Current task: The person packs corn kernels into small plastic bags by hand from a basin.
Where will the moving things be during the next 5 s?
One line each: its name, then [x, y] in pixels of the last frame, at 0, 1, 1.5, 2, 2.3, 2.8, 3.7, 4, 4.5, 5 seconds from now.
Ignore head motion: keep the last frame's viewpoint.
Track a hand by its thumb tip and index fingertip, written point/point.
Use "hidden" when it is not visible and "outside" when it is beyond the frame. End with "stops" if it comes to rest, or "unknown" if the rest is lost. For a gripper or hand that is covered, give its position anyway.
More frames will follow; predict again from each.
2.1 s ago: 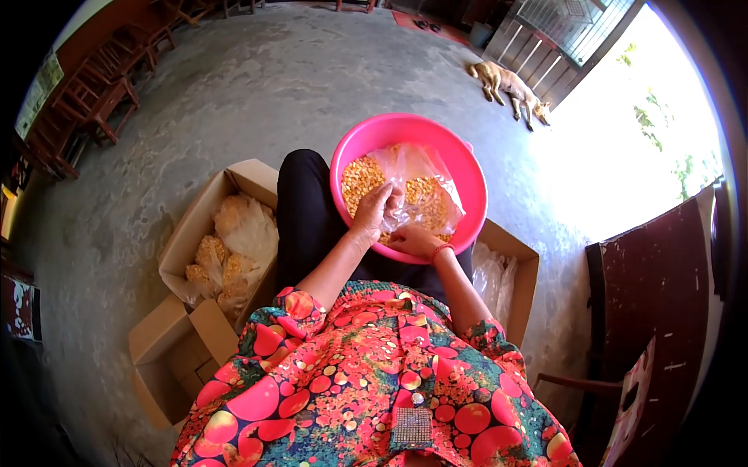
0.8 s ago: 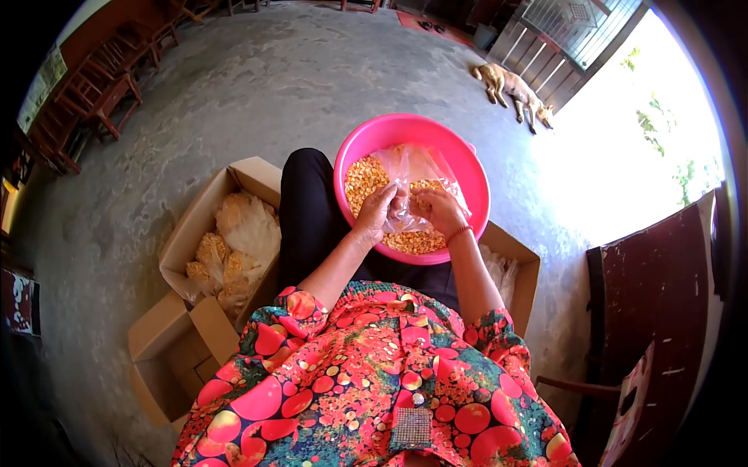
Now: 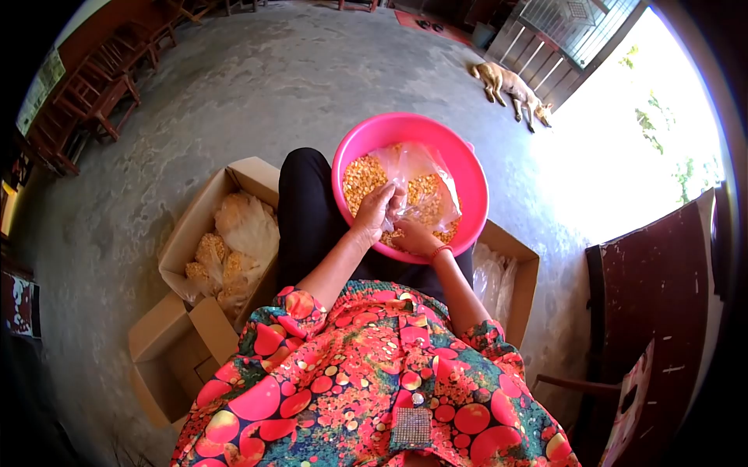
right hand: [393, 235]/[393, 229] [412, 214]/[409, 217] [418, 209]/[411, 209] [427, 179]/[416, 185] [394, 235]/[392, 234] [390, 242]/[394, 242] [419, 208]/[413, 214] [419, 189]/[419, 179] [409, 235]/[407, 233] [396, 240]/[398, 242]

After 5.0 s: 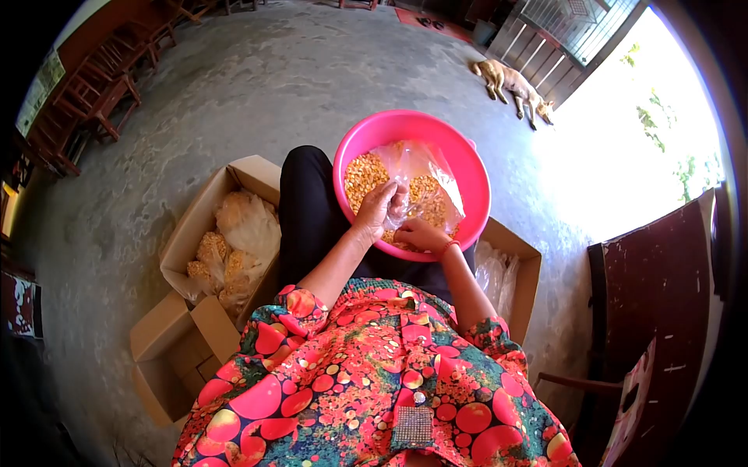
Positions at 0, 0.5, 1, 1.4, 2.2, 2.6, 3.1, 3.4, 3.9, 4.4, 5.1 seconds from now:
right hand: [398, 238]/[400, 240] [407, 225]/[403, 229] [432, 179]/[424, 176] [422, 225]/[426, 223] [448, 189]/[450, 189] [402, 242]/[397, 238] [392, 239]/[391, 230] [397, 231]/[398, 231] [435, 213]/[430, 221] [422, 183]/[416, 182] [414, 228]/[416, 223]

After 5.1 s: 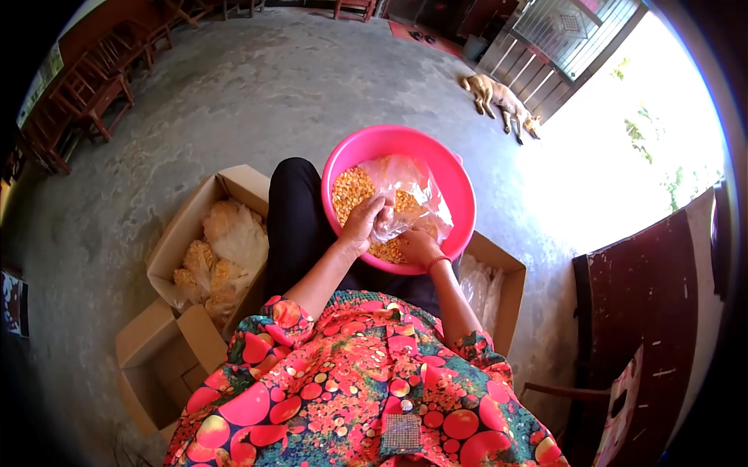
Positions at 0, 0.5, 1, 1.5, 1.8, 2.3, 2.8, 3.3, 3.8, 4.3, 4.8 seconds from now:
clear plastic bag of corn kernels: [407, 200] [405, 199] [403, 197] [406, 196] [411, 198] [422, 203] [417, 192] [410, 174] [421, 173] [415, 186] [405, 188]
left hand: [383, 201]/[391, 205] [382, 201]/[390, 204] [381, 200]/[390, 205] [382, 201]/[390, 204] [383, 200]/[390, 203] [389, 204]/[394, 207] [371, 176]/[376, 181] [362, 157]/[361, 159] [397, 179]/[397, 184] [385, 194]/[385, 195] [364, 195]/[366, 192]
right hand: [400, 242]/[401, 237] [386, 248]/[390, 255] [403, 235]/[398, 245] [418, 201]/[419, 191] [399, 240]/[397, 235] [397, 245]/[394, 244] [432, 213]/[432, 198] [454, 191]/[451, 182] [443, 194]/[449, 178] [449, 199]/[448, 195] [427, 224]/[424, 224]

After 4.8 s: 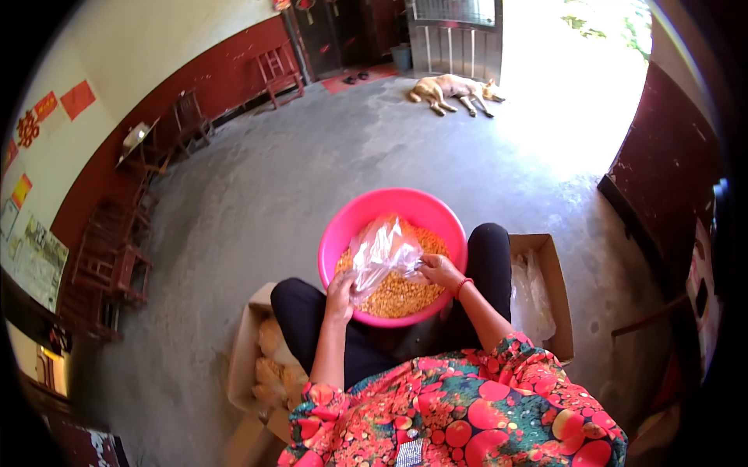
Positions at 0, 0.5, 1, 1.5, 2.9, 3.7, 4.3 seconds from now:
clear plastic bag of corn kernels: [385, 250] [382, 258] [381, 262] [385, 268] [370, 273] [405, 304] [422, 258]
left hand: [354, 276]/[355, 272] [369, 285]/[369, 280] [348, 273]/[358, 273] [335, 249]/[346, 254] [382, 295]/[359, 268] [428, 311]/[430, 297] [411, 312]/[379, 277]
right hand: [420, 267]/[419, 268] [416, 279]/[421, 268] [434, 250]/[433, 262] [443, 246]/[428, 234] [405, 298]/[399, 298] [422, 309]/[420, 285] [416, 270]/[412, 258]

